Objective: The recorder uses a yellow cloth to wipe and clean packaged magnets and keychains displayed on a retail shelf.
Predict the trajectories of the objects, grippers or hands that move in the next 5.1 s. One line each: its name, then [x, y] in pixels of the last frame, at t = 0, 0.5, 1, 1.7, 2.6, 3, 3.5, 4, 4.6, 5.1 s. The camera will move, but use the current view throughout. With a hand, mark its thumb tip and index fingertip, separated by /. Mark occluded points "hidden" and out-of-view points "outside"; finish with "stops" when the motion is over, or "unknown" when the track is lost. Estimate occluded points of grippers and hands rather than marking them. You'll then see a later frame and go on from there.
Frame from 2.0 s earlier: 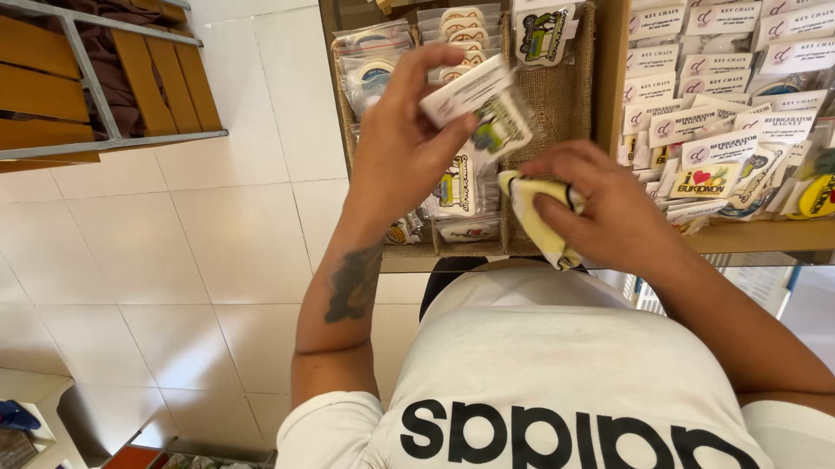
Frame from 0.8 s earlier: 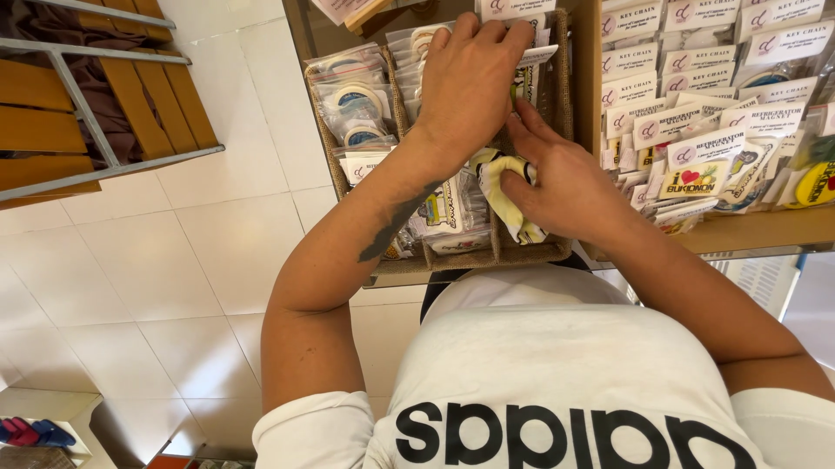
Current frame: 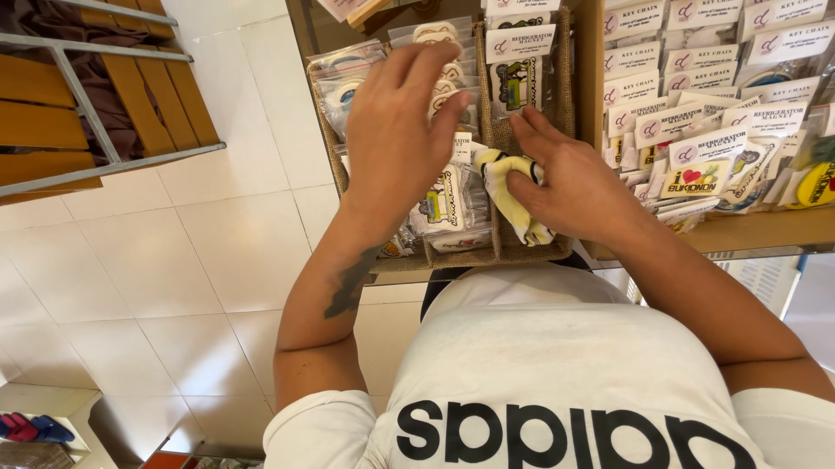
yellow cloth: [514, 195] [510, 230] [508, 227] [515, 213] [488, 261] [549, 229] [524, 212] [517, 199] [514, 206] [530, 207]
packaged jeepney magnet: [519, 72] [519, 72] [519, 72] [519, 72] [519, 72] [519, 72] [519, 72] [519, 72] [534, 27] [515, 40]
packaged jeepney magnet: [442, 193] [442, 193] [428, 190] [424, 197] [403, 186] [496, 138] [518, 114] [523, 87] [522, 79] [505, 89]
left hand: [462, 94]/[455, 50] [406, 173]/[392, 146] [416, 182]/[388, 144] [414, 194]/[395, 161] [396, 173]/[373, 137] [492, 128]/[480, 82] [494, 99]/[500, 77] [496, 65]/[509, 53] [486, 59]/[504, 32] [415, 147]/[408, 111]
right hand: [517, 182]/[517, 122] [510, 216]/[470, 180] [509, 212]/[487, 176] [521, 195]/[495, 169] [491, 254]/[467, 233] [553, 216]/[524, 163] [528, 194]/[529, 138] [521, 179]/[529, 120] [518, 191]/[518, 138] [541, 193]/[521, 167]

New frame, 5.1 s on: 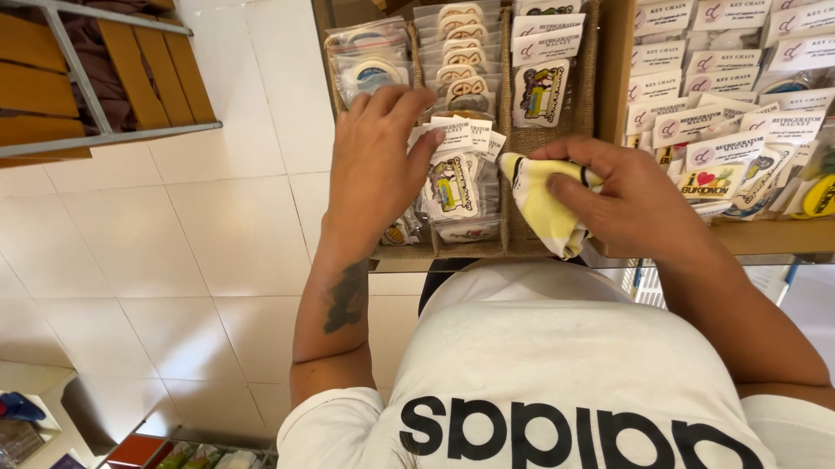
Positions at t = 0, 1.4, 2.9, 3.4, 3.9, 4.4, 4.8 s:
yellow cloth: [548, 202] [535, 211] [538, 216] [537, 221] [550, 207] [492, 208] [506, 210]
packaged jeepney magnet: [451, 175] [448, 180] [547, 100] [548, 100] [533, 121] stops
packaged jeepney magnet: hidden hidden [439, 165] [439, 165] [446, 166] [452, 168] [455, 170]
left hand: [436, 134]/[432, 96] [437, 183]/[411, 132] [524, 153]/[526, 127] [529, 147]/[538, 120] [474, 152]/[488, 115] [450, 193]/[418, 162] [440, 192]/[439, 175]
right hand: [560, 188]/[541, 161] [534, 209]/[524, 170] [540, 188]/[537, 152] [540, 187]/[549, 133] [566, 192]/[546, 173] [491, 202]/[490, 174] [511, 199]/[499, 181]

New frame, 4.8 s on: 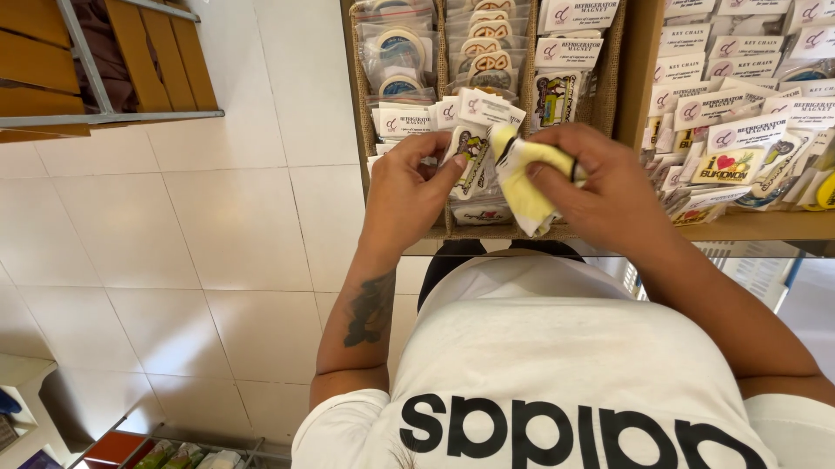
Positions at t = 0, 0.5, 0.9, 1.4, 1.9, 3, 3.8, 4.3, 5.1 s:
yellow cloth: [530, 179] [553, 185] [570, 214] [595, 205] [568, 202] [568, 206] [533, 195] [527, 205] [592, 222]
packaged jeepney magnet: [475, 141] [473, 122] [528, 106] [578, 104] [574, 102] [578, 73] stops
packaged jeepney magnet: hidden hidden hidden [467, 130] [467, 130] hidden [481, 144] [484, 122] [569, 136]
left hand: [459, 163]/[458, 146] [451, 153]/[449, 122] [494, 144]/[501, 119] [526, 142]/[519, 89] [526, 164]/[555, 132] [489, 137]/[503, 99] [468, 157]/[447, 115] [468, 156]/[459, 115] [530, 142]/[525, 89]
right hand: [535, 167]/[523, 149] [557, 178]/[550, 148] [561, 208]/[548, 160] [596, 194]/[584, 147] [565, 187]/[570, 138] [574, 194]/[556, 154] [529, 188]/[524, 165] [533, 208]/[512, 179] [588, 212]/[576, 165]

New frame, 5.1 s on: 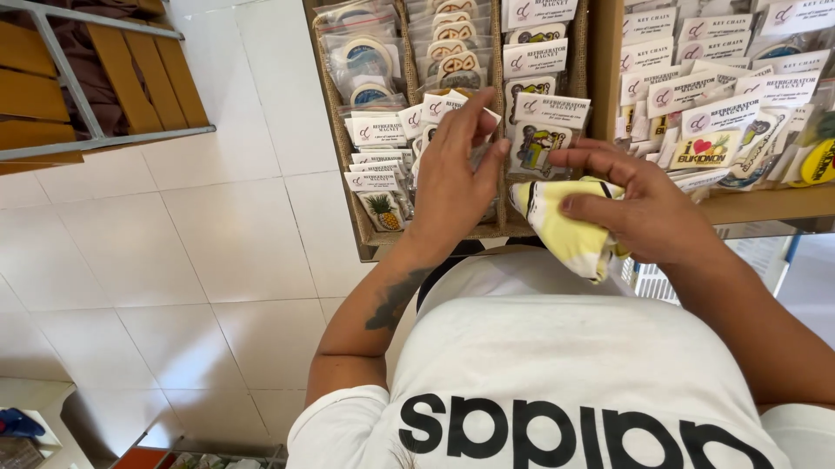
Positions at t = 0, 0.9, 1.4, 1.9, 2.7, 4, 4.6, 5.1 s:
yellow cloth: [570, 221] [539, 212] [585, 199] [546, 253] [541, 240] [541, 232] [542, 201] [547, 173]
packaged jeepney magnet: [535, 68] [535, 68] [535, 68] [535, 68] [551, 27] [546, 22] [549, 34] [545, 41]
packaged jeepney magnet: [544, 135] [530, 118] [540, 110] [540, 110] [540, 110] [540, 110] [547, 96] [546, 98]
left hand: [502, 145]/[491, 93] [505, 163]/[521, 147] [462, 158]/[480, 116] [478, 164]/[500, 139] [504, 70]/[523, 48] [480, 128]/[484, 86] [508, 41]/outside [504, 48]/[525, 10]
right hand: [564, 212]/[551, 165] [536, 196]/[538, 146] [592, 188]/[578, 152] [529, 236]/[522, 214] [531, 220]/[515, 187] [524, 209]/[516, 166] [542, 179]/[538, 129] [549, 152]/[554, 90]

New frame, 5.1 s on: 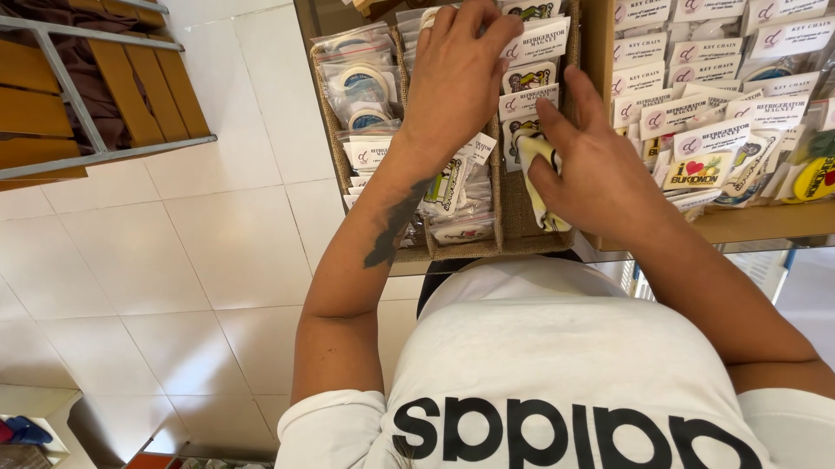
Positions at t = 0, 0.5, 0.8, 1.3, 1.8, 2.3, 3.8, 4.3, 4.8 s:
yellow cloth: [540, 185] [527, 167] [523, 166] [521, 158] [528, 219] [525, 223] [523, 223] stops
packaged jeepney magnet: [534, 57] [542, 43] [540, 36] [542, 50] [544, 48] [527, 25] stops
packaged jeepney magnet: [527, 124] [532, 88] [538, 72] [534, 96] [530, 115] [548, 91] [526, 81] stops
packaged jeepney magnet: [446, 182] [446, 182] [446, 182] [446, 182] [446, 182] [446, 182] [446, 182] [440, 158] [443, 148]
left hand: [494, 62]/[514, 25] [532, 40]/[510, 50] [507, 54]/[517, 21] [509, 32]/[523, 14] [519, 36]/[526, 15] [521, 102]/[518, 95] [447, 132]/[437, 94] [448, 183]/[413, 133] [425, 155]/[427, 145]
right hand: [542, 165]/[546, 102] [530, 150]/[536, 89] [523, 149]/[531, 87] [525, 138]/[543, 63] [526, 195]/[524, 156] [523, 204]/[523, 182] [521, 209]/[516, 160] stops

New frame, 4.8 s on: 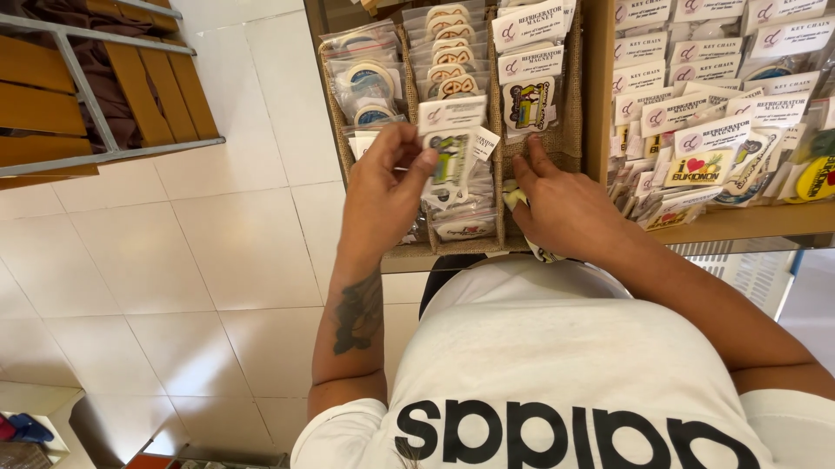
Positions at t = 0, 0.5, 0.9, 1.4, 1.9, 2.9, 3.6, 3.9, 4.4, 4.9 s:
yellow cloth: [522, 219] [516, 213] [516, 213] [517, 212] [517, 212] [524, 220] [527, 223] [528, 213] [489, 195] [494, 193]
packaged jeepney magnet: [528, 92] [528, 92] [528, 92] [558, 58] [557, 61] [556, 41] [531, 43] stops
packaged jeepney magnet: [450, 146] [545, 95] [545, 109] [533, 106] stops
packaged jeepney magnet: hidden [429, 144] [429, 144] [429, 144] [429, 144] hidden hidden [436, 164] [426, 168] [422, 168]
left hand: [431, 153]/[433, 144] [513, 118]/[516, 85] [504, 119]/[516, 76] [510, 89]/[522, 87] [503, 80]/[542, 44] [515, 51]/[542, 35] [490, 70]/[506, 41] [430, 146]/[413, 111] [429, 152]/[415, 134] [413, 146]/[395, 123]
right hand: [521, 209]/[520, 162] [520, 212]/[517, 163] [521, 218]/[516, 163] [521, 212]/[522, 164] [524, 213]/[523, 162] [524, 204]/[533, 150] [528, 208]/[535, 164] [532, 191]/[522, 174] [483, 206]/[485, 152] [491, 196]/[485, 150]

